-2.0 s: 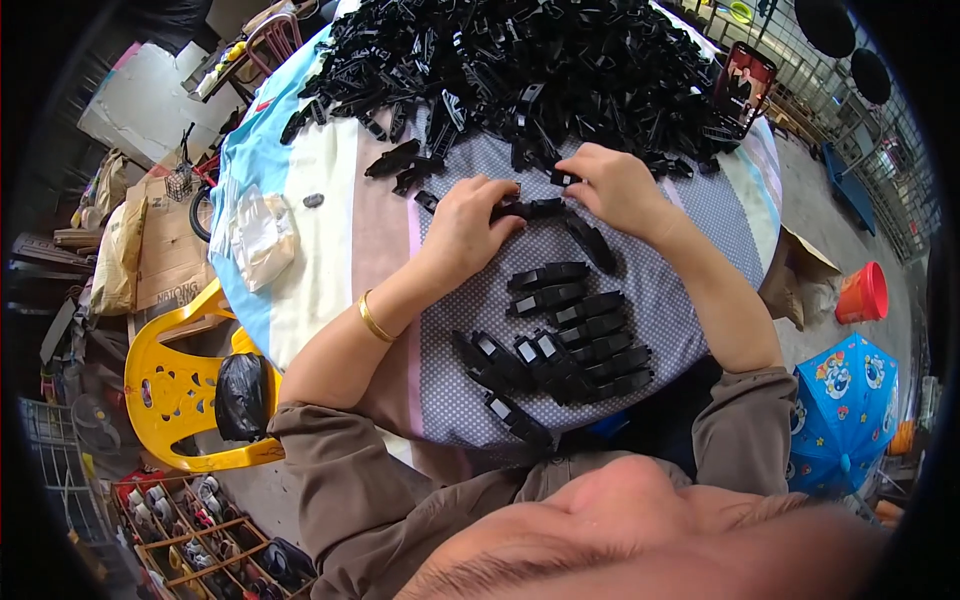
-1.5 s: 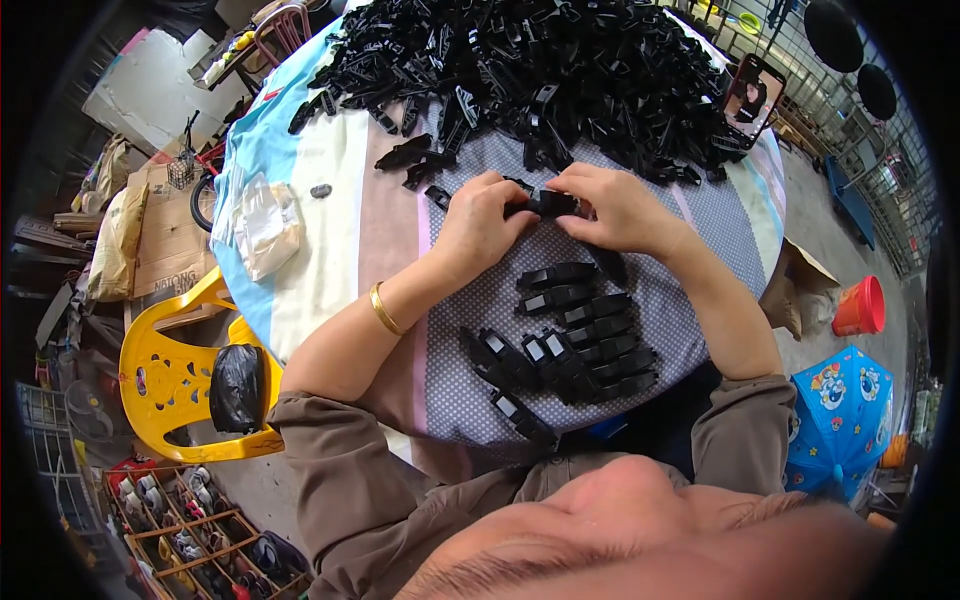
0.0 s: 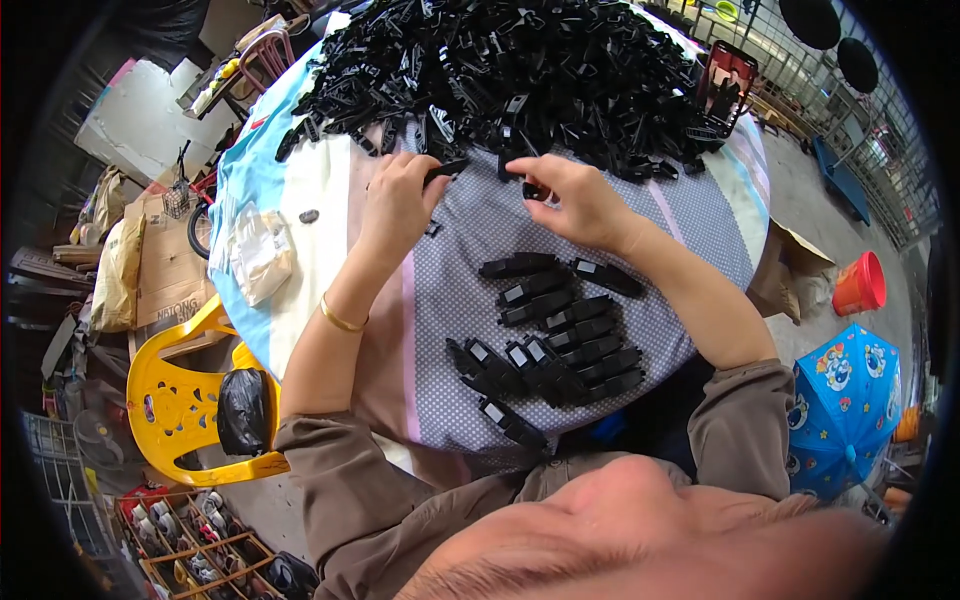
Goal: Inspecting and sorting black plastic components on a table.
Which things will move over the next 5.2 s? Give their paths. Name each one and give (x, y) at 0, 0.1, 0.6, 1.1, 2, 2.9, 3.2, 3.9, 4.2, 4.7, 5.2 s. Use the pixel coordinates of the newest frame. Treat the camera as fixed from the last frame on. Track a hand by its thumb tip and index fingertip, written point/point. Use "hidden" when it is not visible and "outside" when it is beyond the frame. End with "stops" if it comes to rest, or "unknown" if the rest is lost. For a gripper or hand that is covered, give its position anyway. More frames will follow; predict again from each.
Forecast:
long black plastic buckle piece: (444, 169) (492, 194) (514, 227) (523, 232) (541, 263) stops
small black plastic clip: (534, 190) (542, 190) (548, 212) hidden hidden hidden hidden hidden hidden hidden hidden
long black plastic buckle piece: (390, 173) (390, 173) (390, 173) (390, 173) (399, 172) (513, 224) (519, 232) (524, 248) stops
small black plastic clip: hidden hidden hidden hidden (525, 202) (543, 213) hidden hidden hidden hidden hidden
long black plastic buckle piece: hidden hidden hidden hidden hidden hidden hidden (463, 167) (512, 219) (511, 220) (536, 229)
small black plastic clip: hidden hidden hidden hidden hidden hidden hidden (520, 196) (539, 199) (540, 209) hidden
left hand: (439, 178)/(432, 165) (480, 200)/(479, 186) (502, 236)/(503, 215) (509, 248)/(511, 217) (396, 180)/(389, 164) (495, 237)/(490, 218) (506, 239)/(505, 224) (453, 182)/(456, 158) (494, 220)/(501, 211) (495, 228)/(495, 212) (509, 234)/(517, 214)
right hand: (526, 205)/(510, 167) (542, 203)/(528, 175) (554, 222)/(543, 202) (548, 236)/(542, 221) (522, 215)/(513, 194) (550, 226)/(546, 207) (538, 238)/(534, 224) (526, 206)/(509, 186) (546, 192)/(546, 186) (547, 221)/(541, 199) (533, 214)/(523, 199)

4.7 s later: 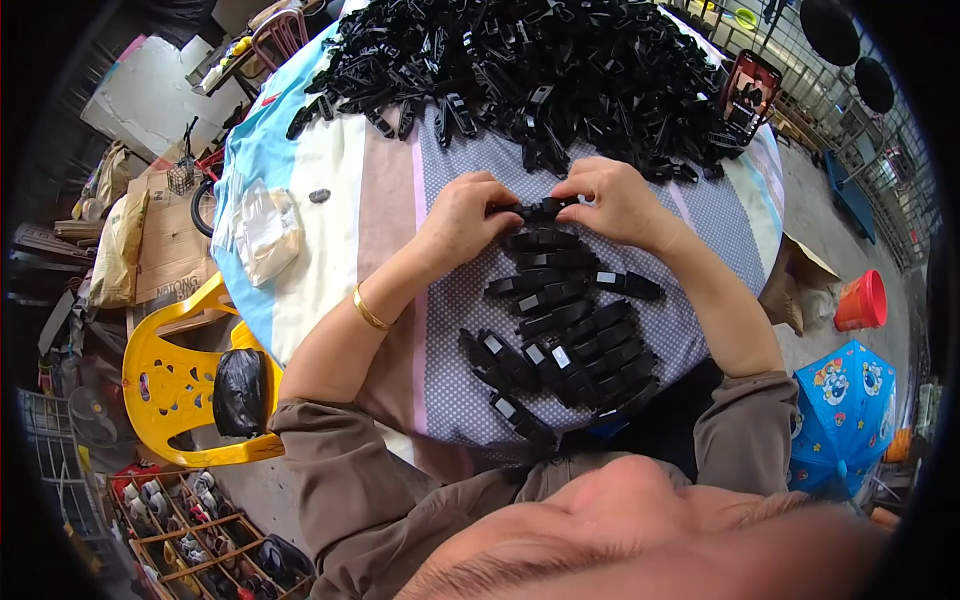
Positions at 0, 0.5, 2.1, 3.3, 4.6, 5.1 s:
long black plastic buckle piece: (528, 211) (554, 222) hidden hidden hidden hidden
long black plastic buckle piece: hidden hidden (545, 205) (551, 226) hidden hidden
long black plastic buckle piece: hidden hidden hidden (509, 160) (537, 203) (545, 214)
small black plastic clip: hidden hidden hidden (569, 180) (556, 201) hidden
left hand: (511, 219)/(512, 203) (526, 226)/(534, 206) (529, 218)/(525, 203) (505, 180)/(499, 162) (530, 216)/(525, 200) (521, 205)/(519, 173)
right hand: (565, 215)/(559, 192) (551, 207)/(542, 191) (578, 206)/(568, 184) (568, 193)/(560, 171) (559, 211)/(553, 190) (550, 163)/(552, 141)

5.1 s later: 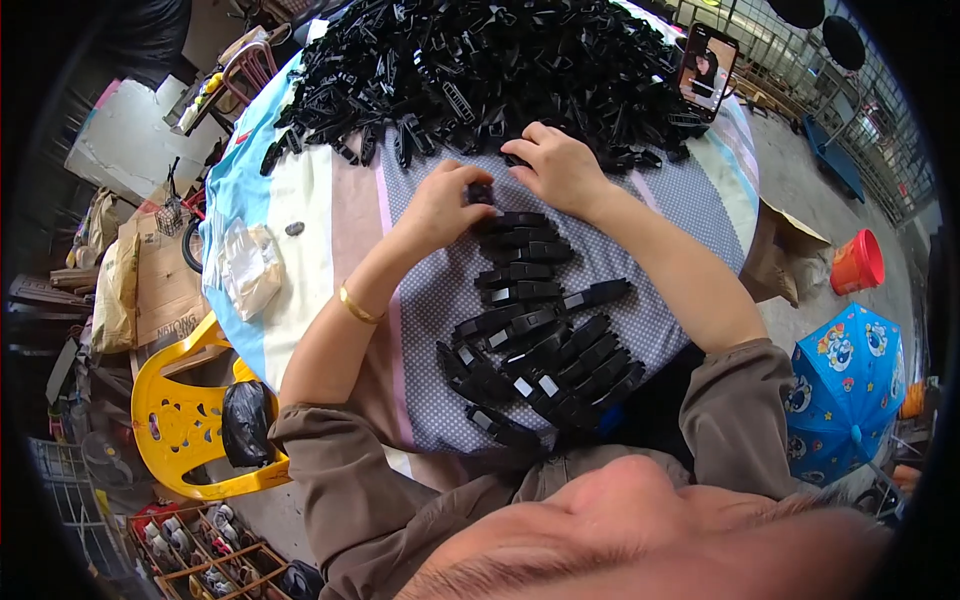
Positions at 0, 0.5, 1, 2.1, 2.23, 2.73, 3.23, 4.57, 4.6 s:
long black plastic buckle piece: hidden hidden (451, 156) (510, 206) (515, 219) (526, 238) (526, 238) hidden hidden
small black plastic clip: hidden (528, 141) (526, 189) (524, 202) hidden hidden hidden hidden hidden
long black plastic buckle piece: hidden hidden hidden hidden hidden hidden (496, 196) (516, 222) (516, 222)
left hand: (485, 215)/(480, 183) (504, 160)/(520, 139) (445, 168)/(445, 145) (497, 218)/(496, 202) (502, 228)/(499, 214) (411, 159)/(422, 125) (483, 203)/(471, 198) (414, 162)/(394, 154) (406, 164)/(387, 159)
right hand: (508, 170)/(509, 147) (539, 145)/(536, 141) (533, 186)/(528, 172) (534, 208)/(522, 193) (536, 216)/(522, 202) (518, 194)/(507, 172) (531, 186)/(519, 158) (558, 150)/(564, 126) (563, 146)/(568, 121)

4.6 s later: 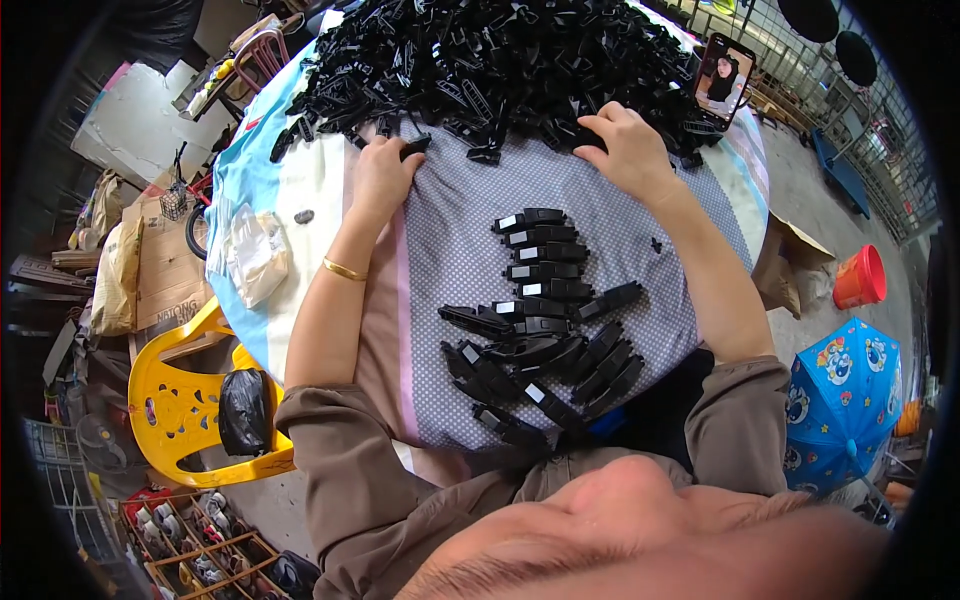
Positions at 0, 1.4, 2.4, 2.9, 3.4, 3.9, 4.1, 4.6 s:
long black plastic buckle piece: (414, 145) (531, 205) (524, 201) (530, 203) (541, 238) hidden hidden hidden
small black plastic clip: (591, 138) (551, 160) (554, 187) hidden hidden hidden hidden hidden
long black plastic buckle piece: hidden hidden hidden hidden hidden hidden (458, 115) (463, 164)
left hand: (421, 156)/(403, 150) (522, 216)/(528, 195) (524, 215)/(521, 194) (519, 218)/(515, 203) (396, 116)/(372, 106) (446, 96)/(412, 86) (474, 112)/(443, 99) (465, 167)/(454, 155)
right hand: (579, 146)/(585, 121) (547, 172)/(557, 159) (552, 202)/(550, 181) (538, 213)/(538, 194) (534, 199)/(524, 170) (510, 202)/(492, 162) (509, 200)/(492, 165) (516, 191)/(506, 162)

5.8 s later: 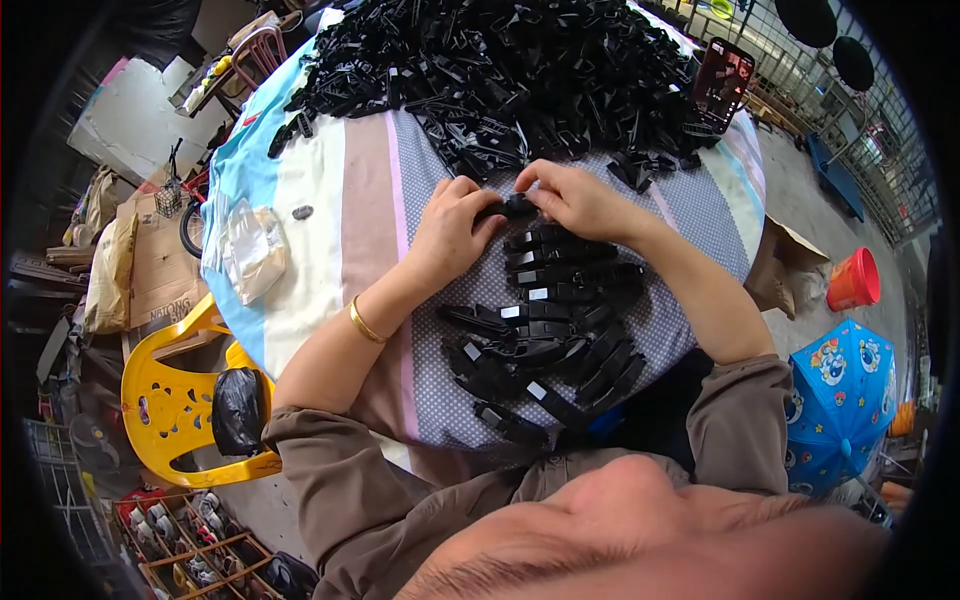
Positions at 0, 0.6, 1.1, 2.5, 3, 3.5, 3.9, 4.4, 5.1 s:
long black plastic buckle piece: (502, 210) (498, 209) (523, 244) hidden hidden hidden hidden hidden hidden
long black plastic buckle piece: hidden hidden hidden hidden hidden hidden (481, 169) (509, 217) (510, 212)
small black plastic clip: hidden hidden hidden hidden hidden hidden (608, 168) (553, 187) (533, 201)
left hand: (497, 222)/(493, 202) (492, 221)/(485, 203) (504, 223)/(498, 206) (504, 220)/(502, 201) (506, 220)/(506, 200) (514, 226)/(510, 214) (488, 198)/(500, 168) (502, 230)/(520, 202) (503, 221)/(504, 199)
right hand: (531, 194)/(514, 182) (541, 207)/(535, 187) (542, 201)/(540, 190) (567, 190)/(561, 170) (561, 205)/(551, 189) (550, 223)/(542, 207) (601, 184)/(607, 162) (554, 199)/(547, 175) (541, 209)/(532, 186)

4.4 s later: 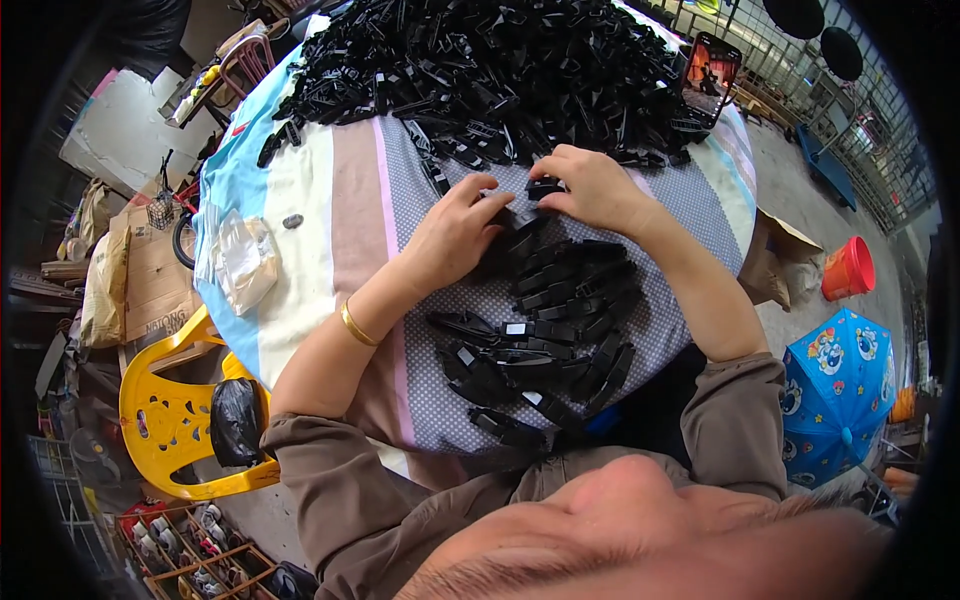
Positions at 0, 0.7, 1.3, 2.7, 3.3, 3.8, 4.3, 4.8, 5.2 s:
long black plastic buckle piece: (499, 219) (500, 214) (521, 238) hidden hidden hidden hidden hidden hidden
small black plastic clip: (543, 187) (523, 202) hidden hidden hidden hidden hidden hidden hidden
long black plastic buckle piece: hidden hidden (484, 208) (510, 219) (519, 232) hidden hidden hidden hidden
long black plastic buckle piece: hidden hidden hidden hidden (458, 206) (485, 211) (481, 212) (484, 203) (504, 208)
small black plastic clip: hidden hidden hidden hidden (550, 186) (525, 200) (532, 209) (527, 189) (523, 200)
left hand: (493, 232)/(510, 204) (493, 224)/(494, 202) (468, 212)/(476, 189) (502, 230)/(497, 217) (466, 215)/(467, 179) (460, 212)/(487, 179) (482, 216)/(483, 194) (477, 216)/(476, 193) (489, 220)/(485, 202)
right hand: (544, 200)/(537, 175) (531, 210)/(522, 187) (538, 214)/(529, 191) (533, 225)/(524, 205) (552, 197)/(546, 172) (525, 207)/(510, 195) (541, 222)/(528, 205) (534, 202)/(521, 181) (533, 205)/(519, 187)

